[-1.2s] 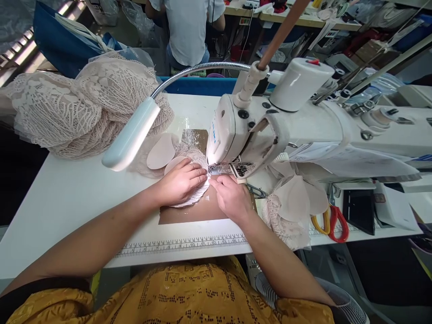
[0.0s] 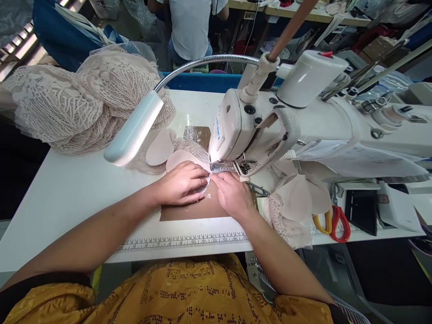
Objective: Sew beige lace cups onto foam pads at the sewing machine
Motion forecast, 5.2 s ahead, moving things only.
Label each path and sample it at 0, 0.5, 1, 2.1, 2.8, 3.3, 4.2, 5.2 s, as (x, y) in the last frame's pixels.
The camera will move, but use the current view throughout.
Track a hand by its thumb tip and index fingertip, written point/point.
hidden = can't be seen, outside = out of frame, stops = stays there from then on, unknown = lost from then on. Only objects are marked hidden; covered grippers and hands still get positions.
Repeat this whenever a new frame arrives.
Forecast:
beige lace cup with foam pad: (188, 168) (189, 167) (188, 165) (188, 164) (190, 183) (188, 219) (183, 230) (183, 231)
small black thread snips: (259, 189) (259, 189) (259, 189) (259, 189) (241, 182) (242, 190) (208, 192) (208, 196)
left hand: (205, 195)/(209, 185) (202, 191)/(211, 183) (203, 189)/(211, 177) (205, 184)/(209, 170) (198, 211)/(199, 183) (189, 204)/(195, 177) (196, 203)/(194, 201) (197, 204)/(198, 200)
right hand: (221, 184)/(210, 175) (220, 184)/(210, 176) (218, 186)/(208, 181) (223, 183)/(212, 172) (244, 189)/(240, 181) (251, 199)/(240, 185) (209, 191)/(200, 181) (204, 195)/(203, 191)

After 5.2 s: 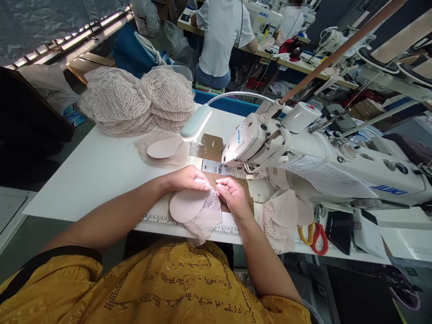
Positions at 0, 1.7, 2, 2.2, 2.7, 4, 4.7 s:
beige lace cup with foam pad: (194, 211) (196, 215) (195, 212) (195, 211) (195, 212) (219, 220) (221, 218)
beige lace cup with foam pad: (163, 148) (163, 148) (163, 148) (163, 148) (163, 148) (179, 193) (181, 205)
small black thread snips: (220, 185) (219, 183) (220, 180) (215, 185) (211, 184) (210, 178) (210, 176)
left hand: (211, 190)/(209, 190) (210, 192)/(204, 192) (208, 188)/(205, 190) (209, 187)/(208, 190) (210, 187)/(205, 192) (198, 178)/(199, 166) (202, 182)/(200, 186)
right hand: (216, 186)/(214, 184) (211, 183)/(212, 188) (219, 184)/(213, 176) (214, 190)/(209, 183) (209, 185)/(206, 184) (201, 179)/(204, 185) (209, 180)/(203, 175)

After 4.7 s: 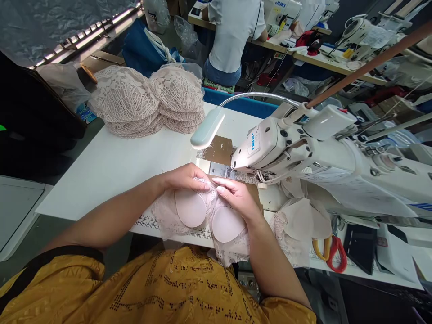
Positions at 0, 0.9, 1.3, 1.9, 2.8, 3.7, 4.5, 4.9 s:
beige lace cup with foam pad: (187, 207) (189, 209) (181, 199) (185, 201) hidden (187, 205) (193, 205) (209, 194)
small black thread snips: (219, 183) (215, 186) (221, 179) (224, 180) (213, 183) (215, 183) (227, 184) (240, 197)
left hand: (210, 189)/(207, 192) (208, 191)/(207, 192) (195, 181)/(195, 181) (208, 186)/(207, 186) unknown
right hand: (217, 187)/(211, 180) (210, 188)/(210, 181) (214, 182)/(212, 187) (217, 182)/(212, 179) (210, 187)/(210, 185) (210, 187)/(211, 186) (218, 187)/(222, 193) (234, 195)/(243, 205)

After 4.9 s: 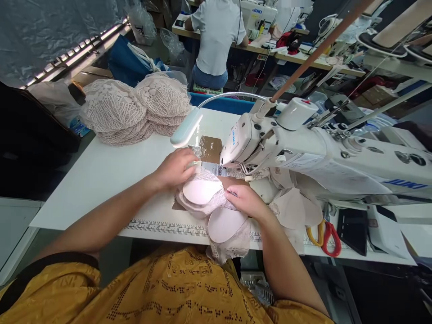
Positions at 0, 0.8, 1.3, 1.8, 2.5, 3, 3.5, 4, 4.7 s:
beige lace cup with foam pad: (228, 229) (223, 228) (223, 228) (224, 227) (226, 227) (226, 227) (224, 227) (227, 227) (212, 218)
beige lace cup with foam pad: (200, 192) (199, 181) (201, 176) (201, 171) (199, 169) (183, 201) (180, 204) (185, 204) (173, 206)
small black thread snips: (231, 192) (222, 186) (222, 188) (221, 187) (227, 185) (227, 187) (216, 186) (237, 197) (225, 194)
left hand: (197, 169)/(198, 167) (205, 187)/(217, 173) (206, 180)/(220, 173) (210, 178)/(219, 173) (210, 181)/(214, 169) (193, 183)/(195, 178) (196, 185)/(195, 183) (191, 185)/(189, 184) (173, 191)/(172, 188)
right hand: (225, 190)/(234, 200) (225, 189)/(218, 178) (224, 190)/(218, 179) (225, 190)/(217, 178) (224, 186)/(218, 177) (224, 187)/(218, 180) (205, 190)/(202, 179) (227, 198)/(226, 190) (217, 194)/(215, 198)

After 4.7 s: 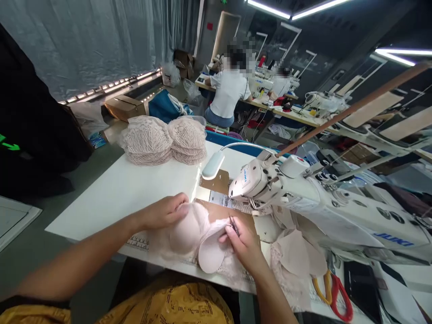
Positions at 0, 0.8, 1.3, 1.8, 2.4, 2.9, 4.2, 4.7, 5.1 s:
beige lace cup with foam pad: (218, 250) (188, 136) (190, 129) stops
beige lace cup with foam pad: (184, 230) (152, 142) (151, 138) (149, 131) stops
small black thread snips: (234, 226) hidden hidden (311, 269) hidden hidden hidden (270, 252) (270, 252)
teardrop beige foam pad: (294, 252) (294, 252) (294, 252) (300, 251) (230, 297) (185, 234) (165, 231) (196, 262) outside
beige lace piece: (290, 283) (290, 283) (290, 283) (289, 275) (231, 309) (190, 258) (161, 253) (183, 272) (316, 315)
beige lace piece: hidden hidden hidden hidden (260, 247) (192, 218) (197, 212) (198, 216) (163, 194)
left hand: (188, 215)/(186, 212) (159, 140)/(162, 132) unknown
right hand: (227, 224)/(224, 228) (192, 142)/(190, 135) (213, 215)/(203, 207) (314, 265)/(309, 261) (280, 283)/(269, 278) (251, 259)/(239, 246) (249, 222)/(246, 212) (196, 285)/(194, 270) outside/(339, 284)

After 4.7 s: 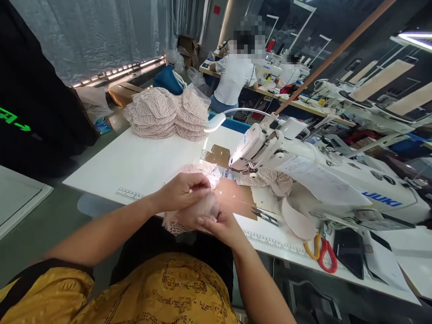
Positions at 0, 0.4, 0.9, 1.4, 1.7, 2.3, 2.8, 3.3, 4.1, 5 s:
teardrop beige foam pad: (197, 212) (357, 253) (200, 230) (196, 240) (198, 226) (199, 204) (197, 204) (206, 190) (195, 193) (199, 202)
beige lace piece: (186, 217) (301, 248) (192, 239) (197, 237) (200, 223) (203, 197) (201, 196) (210, 181) (199, 187) (201, 196)
beige lace piece: (200, 175) (168, 164) (155, 157) stops
left hand: (209, 188)/(207, 190) (172, 179)/(174, 172) (187, 229)/(200, 217) (191, 243)/(206, 203) (195, 217)/(202, 206) (207, 186)/(195, 197) (201, 182)/(186, 199) (179, 177)/(202, 184) (190, 206)/(200, 177) (197, 196)/(201, 200)
right hand: (197, 221)/(195, 215) (365, 265)/(325, 226) (204, 230)/(206, 231) (198, 242)/(194, 244) (209, 218)/(204, 207) (209, 206)/(208, 199) (205, 200)/(205, 200) (220, 186)/(215, 192) (202, 196)/(203, 199) (205, 192)/(206, 197)

